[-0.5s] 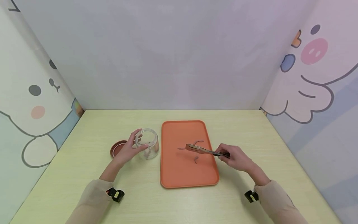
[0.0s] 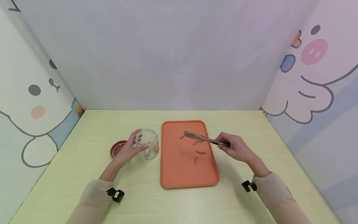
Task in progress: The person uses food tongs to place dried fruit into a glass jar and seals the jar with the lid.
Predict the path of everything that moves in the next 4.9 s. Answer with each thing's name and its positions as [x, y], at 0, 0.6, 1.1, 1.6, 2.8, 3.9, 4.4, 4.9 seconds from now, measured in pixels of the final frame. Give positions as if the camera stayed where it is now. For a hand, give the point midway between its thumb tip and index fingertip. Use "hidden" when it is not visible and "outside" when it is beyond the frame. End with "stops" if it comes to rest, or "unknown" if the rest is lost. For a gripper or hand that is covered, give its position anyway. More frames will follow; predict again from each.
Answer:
metal food tongs: [213, 141] [200, 131] [187, 131] [178, 134] [207, 132] [226, 151] [226, 154] [225, 155]
dried fruit strip: [183, 136] [169, 127] [156, 128] [147, 132] hidden hidden hidden hidden
right hand: [218, 147] [205, 136] [192, 136] [181, 138] [212, 137] [233, 155] [233, 158] [232, 160]

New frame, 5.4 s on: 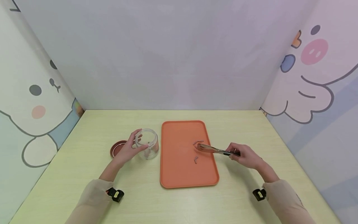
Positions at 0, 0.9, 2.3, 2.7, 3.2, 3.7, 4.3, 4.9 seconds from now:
metal food tongs: [223, 152] [205, 135] [178, 134] [189, 135] [210, 144] [222, 152] [222, 154] [222, 156]
dried fruit strip: [197, 147] [175, 131] hidden hidden hidden hidden hidden hidden
right hand: [230, 157] [209, 140] [181, 139] [193, 140] [214, 149] [228, 155] [228, 157] [228, 160]

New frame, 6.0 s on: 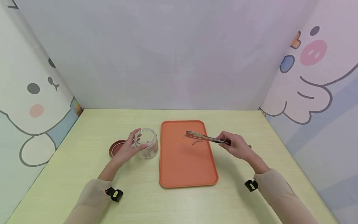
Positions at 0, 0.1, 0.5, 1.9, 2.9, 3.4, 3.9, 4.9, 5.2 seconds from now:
metal food tongs: [214, 140] [213, 139] [201, 134] [186, 133] [221, 140] [224, 142] [222, 145] [222, 144] [222, 141]
dried fruit strip: [185, 136] [182, 135] [170, 131] hidden hidden hidden hidden hidden hidden
dried fruit strip: [197, 142] [197, 142] [197, 142] [197, 142] [197, 142] [197, 142] [196, 142] [195, 137] [193, 134]
right hand: [219, 144] [217, 143] [205, 140] [190, 138] [225, 144] [229, 146] [227, 148] [227, 149] [226, 146]

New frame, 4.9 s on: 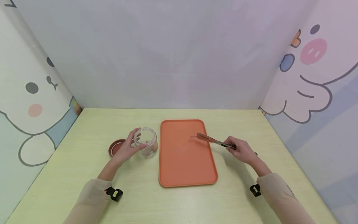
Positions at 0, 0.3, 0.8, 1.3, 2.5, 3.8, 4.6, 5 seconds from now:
metal food tongs: [222, 143] [221, 141] [215, 137] [210, 133] [185, 135] [190, 134] [213, 133] [221, 137]
dried fruit strip: [195, 137] [192, 133] [185, 129] [177, 126] [151, 131] hidden hidden hidden
right hand: [227, 148] [225, 145] [220, 142] [214, 138] [189, 139] [193, 139] [213, 137] [221, 137]

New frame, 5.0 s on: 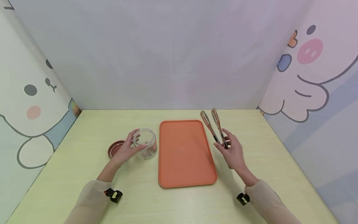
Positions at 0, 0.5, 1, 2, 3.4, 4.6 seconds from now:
metal food tongs: [220, 137] [230, 141] [236, 147] [235, 152] stops
right hand: [220, 137] [230, 141] [237, 145] [236, 150] [237, 151] [206, 140]

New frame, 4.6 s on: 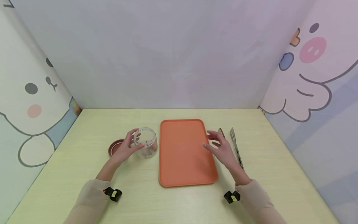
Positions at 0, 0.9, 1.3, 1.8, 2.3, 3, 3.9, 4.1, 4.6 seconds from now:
right hand: [206, 139] [181, 143] [173, 139] [168, 136] [162, 138] [157, 142] [152, 142] stops

